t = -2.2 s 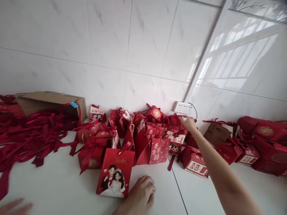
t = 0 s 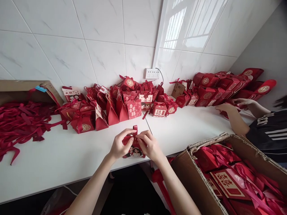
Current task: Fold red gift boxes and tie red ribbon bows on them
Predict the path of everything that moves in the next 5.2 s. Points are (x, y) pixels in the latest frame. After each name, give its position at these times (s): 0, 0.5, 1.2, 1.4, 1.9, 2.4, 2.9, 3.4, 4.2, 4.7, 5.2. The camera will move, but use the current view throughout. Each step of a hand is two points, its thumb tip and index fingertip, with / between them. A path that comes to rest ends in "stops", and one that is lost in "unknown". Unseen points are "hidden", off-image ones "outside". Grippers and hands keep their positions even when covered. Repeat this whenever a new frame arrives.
red gift box with bride and groom picture: (134, 148) (134, 148) (134, 148) (134, 148) (134, 159) (139, 170) (142, 170) (144, 172) outside outside outside
left hand: (133, 136)/(136, 133) (133, 138)/(137, 132) (133, 137)/(132, 133) (133, 138)/(132, 133) (134, 137)/(133, 132) (139, 139)/(140, 134) (142, 139)/(147, 136) (144, 140)/(150, 134) (211, 174)/(209, 152) outside outside/(224, 209)
right hand: (140, 139)/(135, 138) (139, 140)/(137, 142) (139, 138)/(138, 141) (139, 138)/(138, 140) (142, 138)/(142, 140) (146, 138)/(149, 142) (154, 137)/(152, 142) (153, 141)/(154, 145) outside outside outside

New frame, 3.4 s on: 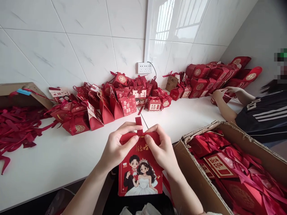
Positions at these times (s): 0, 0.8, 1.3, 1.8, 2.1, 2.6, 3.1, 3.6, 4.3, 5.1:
red gift box with bride and groom picture: (140, 165) (241, 191) outside outside (216, 166) hidden hidden hidden hidden hidden
red gift box with floral print: (128, 105) (128, 105) (128, 105) (128, 105) (128, 105) (128, 105) (128, 105) (133, 106) (152, 129) (153, 128)
left hand: (137, 135)/(143, 129) (200, 160)/(200, 140) outside/(284, 190) (225, 198)/(215, 188) (224, 199)/(215, 189) (222, 208)/(212, 189) (155, 137)/(158, 130) (129, 101)/(132, 101) (154, 116)/(155, 116) (153, 117)/(160, 114)
right hand: (146, 135)/(148, 139) (282, 209)/(264, 200) outside outside (231, 174)/(232, 174) unknown

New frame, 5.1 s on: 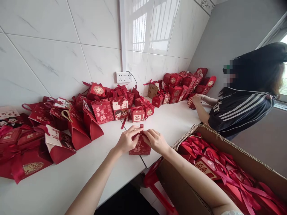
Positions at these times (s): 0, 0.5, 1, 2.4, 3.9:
red gift box with floral print: (140, 144) (139, 145) (136, 146) (140, 144) (168, 144)
left hand: (138, 134)/(144, 130) (138, 133)/(145, 128) (138, 133)/(145, 126) (140, 133)/(142, 126) (164, 154)/(161, 147)
right hand: (143, 136)/(142, 135) (144, 134)/(142, 136) (144, 135)/(142, 134) (144, 134)/(143, 135) (182, 152)/(179, 151)

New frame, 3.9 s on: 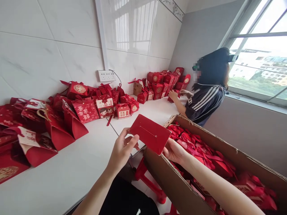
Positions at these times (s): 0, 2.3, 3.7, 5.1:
plain red gift box with window: (75, 124) (103, 121) (137, 135) (137, 134)
left hand: (138, 135)/(139, 132) (108, 132)/(105, 121) (132, 128)/(133, 123) (136, 126)/(141, 119)

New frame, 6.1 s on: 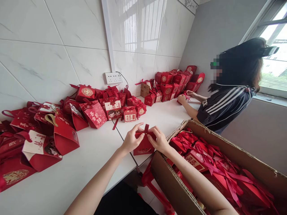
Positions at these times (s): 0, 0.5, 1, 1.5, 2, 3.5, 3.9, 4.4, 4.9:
plain red gift box with window: (144, 143) (143, 146) (138, 148) (128, 159) (129, 159) (129, 159) (131, 153) (131, 145) (134, 160)
left hand: (143, 134)/(144, 124) (143, 135)/(147, 128) (137, 139)/(140, 139) (127, 144)/(132, 139) (129, 145)/(132, 137) (125, 149)/(125, 137) (122, 171)/(115, 149) (123, 172)/(113, 150) (133, 189)/(138, 166)
right hand: (149, 135)/(147, 133) (149, 135)/(147, 135) (144, 136)/(143, 137) (134, 142)/(134, 144) (135, 144)/(135, 145) (134, 143)/(136, 145) (146, 133)/(147, 137) (153, 130)/(149, 128) (150, 138)/(146, 133)

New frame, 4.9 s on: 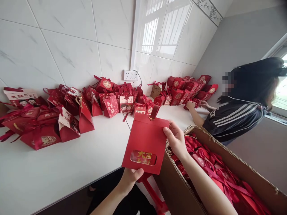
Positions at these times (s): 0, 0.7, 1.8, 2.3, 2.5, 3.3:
plain red gift box with window: (146, 143) (152, 144) (150, 131) (150, 131) (149, 131) (157, 125)
left hand: (142, 166)/(146, 151) (134, 128)/(135, 123) (150, 123)/(154, 122) (149, 122)/(154, 121) (149, 122)/(154, 121) (126, 129)/(128, 127)
right hand: (164, 126)/(160, 123) (158, 126)/(160, 128) (154, 124)/(155, 125) (154, 123)/(153, 123) (153, 123)/(153, 123) (169, 125)/(166, 126)

